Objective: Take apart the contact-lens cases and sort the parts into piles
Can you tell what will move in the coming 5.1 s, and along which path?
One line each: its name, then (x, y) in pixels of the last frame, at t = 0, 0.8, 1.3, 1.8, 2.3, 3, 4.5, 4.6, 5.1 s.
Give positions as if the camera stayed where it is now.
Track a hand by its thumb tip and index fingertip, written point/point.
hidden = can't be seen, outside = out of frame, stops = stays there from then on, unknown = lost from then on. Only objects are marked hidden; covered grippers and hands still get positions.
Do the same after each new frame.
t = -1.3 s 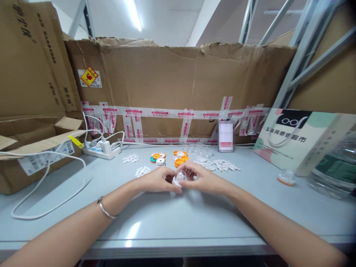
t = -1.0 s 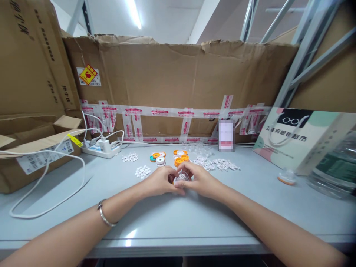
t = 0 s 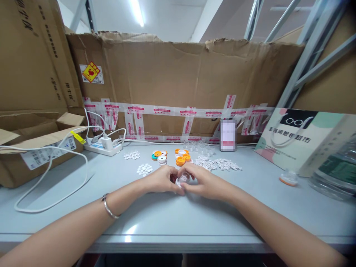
clear plastic dome cap: (185, 177) (194, 147) hidden hidden hidden hidden hidden hidden hidden
white lens basket holder: hidden (181, 178) (181, 177) (188, 162) (189, 148) (185, 158) (184, 163) (183, 160) (176, 151)
left hand: (185, 195)/(182, 187) (183, 193)/(184, 183) (183, 192)/(183, 179) (184, 192)/(180, 181) (185, 168)/(184, 155) (181, 164)/(186, 157) (180, 164)/(184, 162) (180, 163)/(183, 158) (176, 156)/(179, 154)
right hand: (184, 185)/(181, 180) (194, 152)/(192, 147) (184, 155)/(187, 155) (183, 166)/(188, 171) (183, 150)/(191, 158) (183, 160)/(180, 168) (181, 161)/(179, 163) (184, 158)/(183, 161) (206, 158)/(206, 160)

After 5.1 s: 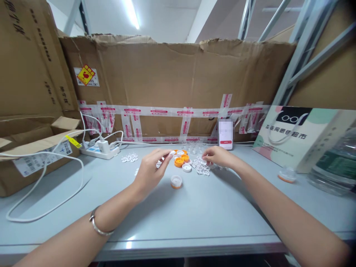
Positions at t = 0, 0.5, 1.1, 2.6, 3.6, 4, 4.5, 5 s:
white lens basket holder: (172, 153) (178, 162) (177, 157) (181, 160) (179, 161) (179, 162) (181, 163) (179, 157)
left hand: (172, 157)/(176, 155) (176, 163)/(178, 167) (174, 162)/(177, 159) (174, 163)/(180, 162) (175, 163)/(176, 167) (176, 164)/(177, 164) (179, 166)/(182, 162) (181, 161)/(179, 158)
right hand: (204, 158)/(204, 160) (180, 164)/(177, 165) (179, 159)/(178, 162) (183, 159)/(176, 158) (183, 162)/(176, 163) (182, 162)/(177, 161) (179, 163)/(179, 163) (182, 159)/(185, 163)

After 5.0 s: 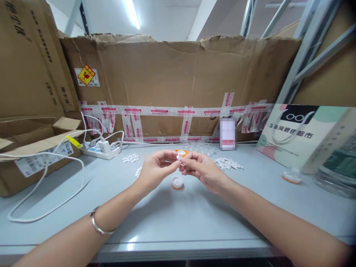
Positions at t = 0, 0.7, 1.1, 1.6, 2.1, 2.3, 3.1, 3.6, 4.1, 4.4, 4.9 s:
white lens basket holder: (179, 158) (173, 155) (170, 152) (181, 160) hidden hidden hidden hidden hidden hidden hidden
white round cup insert: (177, 182) (177, 182) (177, 182) (177, 182) (177, 182) (177, 182) (178, 182) (188, 158) (188, 162) stops
left hand: (181, 162)/(179, 158) (176, 163)/(173, 157) (174, 157)/(173, 153) (179, 162)/(181, 161) (176, 166)/(178, 169) (174, 164)/(176, 172) (181, 191)/(175, 184) (177, 191)/(175, 184) (177, 193)/(175, 183) (178, 194)/(175, 184) (178, 188)/(173, 186)
right hand: (182, 159)/(185, 164) (193, 155)/(195, 157) (204, 159)/(204, 161) (184, 158)/(184, 159) (232, 155)/(233, 157) (232, 159)/(232, 159) (177, 191)/(180, 184) (189, 160)/(191, 157) (184, 168)/(186, 165) (178, 189)/(176, 187) (179, 186)/(178, 187)

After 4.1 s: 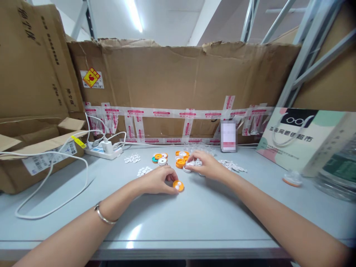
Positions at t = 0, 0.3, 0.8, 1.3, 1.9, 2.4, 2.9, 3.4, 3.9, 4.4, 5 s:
left hand: (179, 192)/(178, 183) (180, 193)/(177, 184) (181, 187)/(176, 186) (158, 165)/(158, 166) unknown
right hand: (186, 169)/(188, 166) (181, 189)/(179, 186) (181, 186)/(180, 187) (184, 187)/(183, 188) (185, 193)/(185, 189) (186, 191)/(185, 187) (186, 191)/(185, 187) (184, 186)/(182, 183) (188, 190)/(185, 189) (189, 194)/(191, 193) (185, 190)/(185, 191)

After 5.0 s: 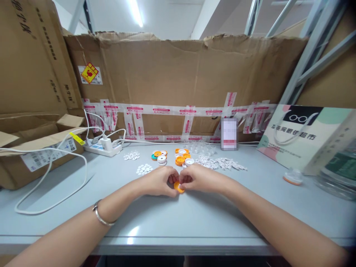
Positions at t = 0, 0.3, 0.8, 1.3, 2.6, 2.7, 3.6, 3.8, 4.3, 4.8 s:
orange lens case base: (179, 188) (179, 184) (180, 185) (180, 185) hidden hidden (179, 176) (177, 165) (155, 155) (159, 156)
left hand: (176, 193)/(178, 186) (180, 189)/(179, 182) (183, 172)/(182, 170) (150, 164)/(150, 170) (178, 181)/(175, 183) (179, 181)/(175, 183) (121, 169)/(123, 169) (116, 171)/(118, 173) (120, 167)/(121, 168) (180, 189)/(192, 182)
right hand: (184, 188)/(183, 188) (184, 186)/(187, 187) (182, 167)/(180, 169) (180, 174)/(180, 170) (181, 190)/(183, 184) (180, 190)/(182, 184) (179, 182)/(177, 177) (177, 170)/(173, 166) (156, 159)/(155, 153) (243, 143)/(241, 143)

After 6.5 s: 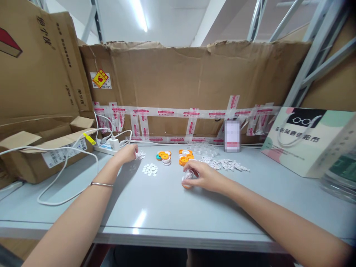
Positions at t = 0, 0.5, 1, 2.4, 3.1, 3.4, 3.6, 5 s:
white lens basket holder: hidden hidden hidden (185, 182) (186, 183) (186, 181) (184, 179) (189, 157)
left hand: (133, 157)/(137, 154) (169, 155)/(168, 155) (190, 186)/(188, 187) (190, 198)/(187, 182) (190, 199)/(188, 185) (190, 198)/(189, 185) (189, 198)/(191, 186) (189, 169)/(188, 156)
right hand: (183, 183)/(185, 175) (183, 175)/(190, 173) (182, 176)/(184, 175) (222, 153)/(223, 148) (223, 152)/(221, 145) (221, 152)/(218, 144) (218, 147)/(217, 141) (186, 159)/(188, 165)

